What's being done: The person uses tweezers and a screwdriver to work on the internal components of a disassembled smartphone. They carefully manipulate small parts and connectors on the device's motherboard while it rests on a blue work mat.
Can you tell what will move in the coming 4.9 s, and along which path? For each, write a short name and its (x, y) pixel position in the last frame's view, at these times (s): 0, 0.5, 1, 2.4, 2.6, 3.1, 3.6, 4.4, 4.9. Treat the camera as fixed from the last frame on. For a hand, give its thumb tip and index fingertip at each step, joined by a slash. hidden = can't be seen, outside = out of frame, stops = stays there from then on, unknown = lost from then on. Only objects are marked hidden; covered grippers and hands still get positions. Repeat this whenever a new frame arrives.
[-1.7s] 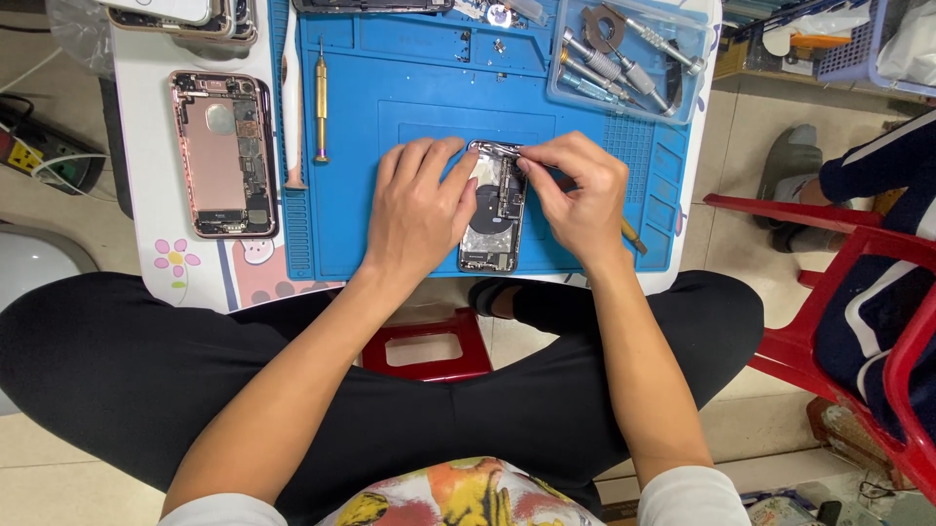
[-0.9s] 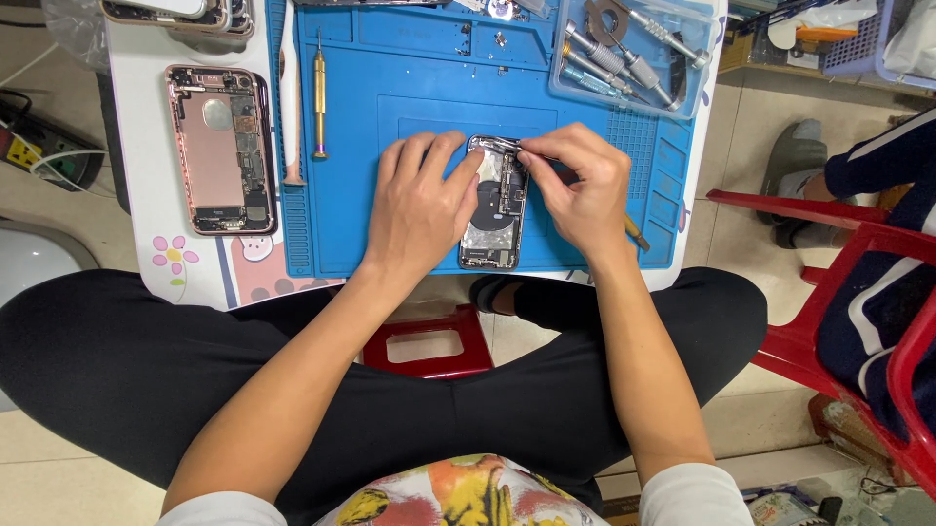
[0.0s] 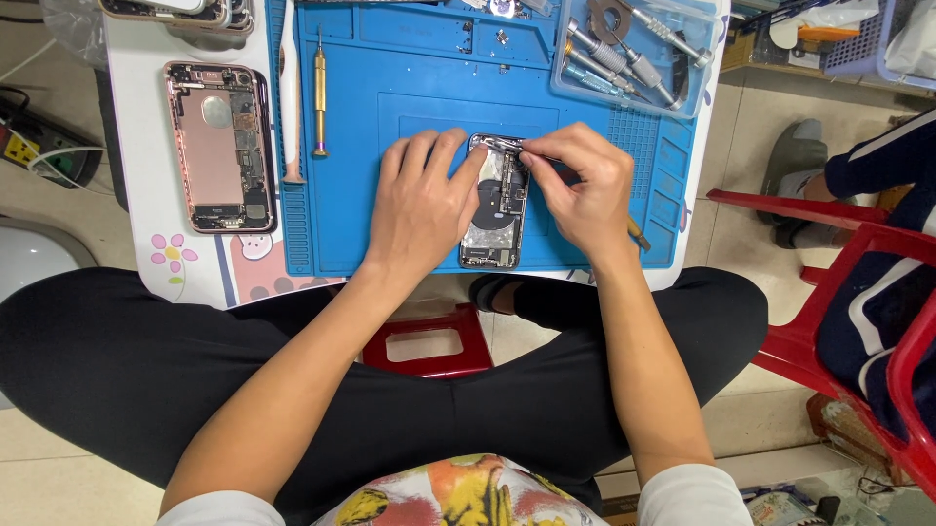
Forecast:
curved metal tweezers: (540, 155) (539, 155) (537, 154) (538, 154) (537, 154) (540, 154) (538, 153) (552, 151) (578, 142)
right hand: (525, 146)/(520, 144) (527, 145)/(523, 143) (525, 144)/(521, 143) (525, 143)/(519, 141) (525, 144)/(520, 143) (527, 143)/(521, 142) (525, 144)/(521, 143) (532, 144)/(531, 139) (584, 149)/(561, 138)

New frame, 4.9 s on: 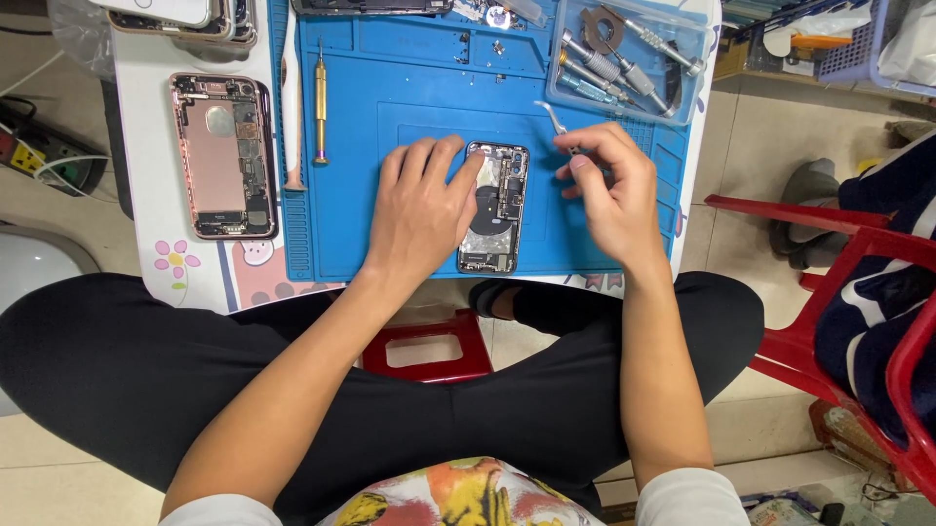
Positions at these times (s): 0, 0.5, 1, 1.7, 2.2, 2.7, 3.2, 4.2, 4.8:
curved metal tweezers: (573, 149) (604, 144) (576, 141) (545, 147) stops
right hand: (580, 157)/(557, 146) (578, 137)/(582, 126) (550, 134)/(544, 140) (520, 140)/(516, 144) stops

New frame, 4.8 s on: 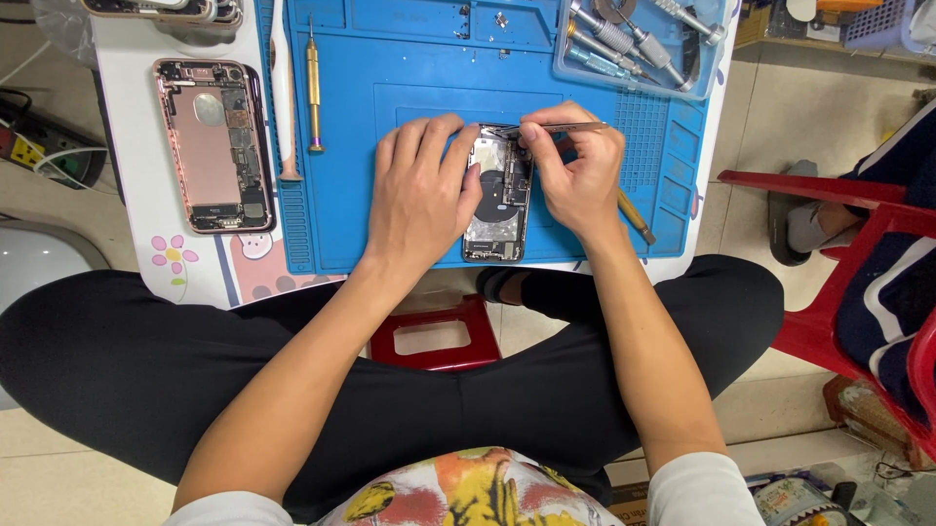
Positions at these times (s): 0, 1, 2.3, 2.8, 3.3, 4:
curved metal tweezers: (551, 127) (553, 127) (540, 184) (532, 180) stops
right hand: (527, 120)/(519, 125) (528, 118)/(521, 126) (519, 153)/(510, 148) (512, 153)/(498, 150) stops

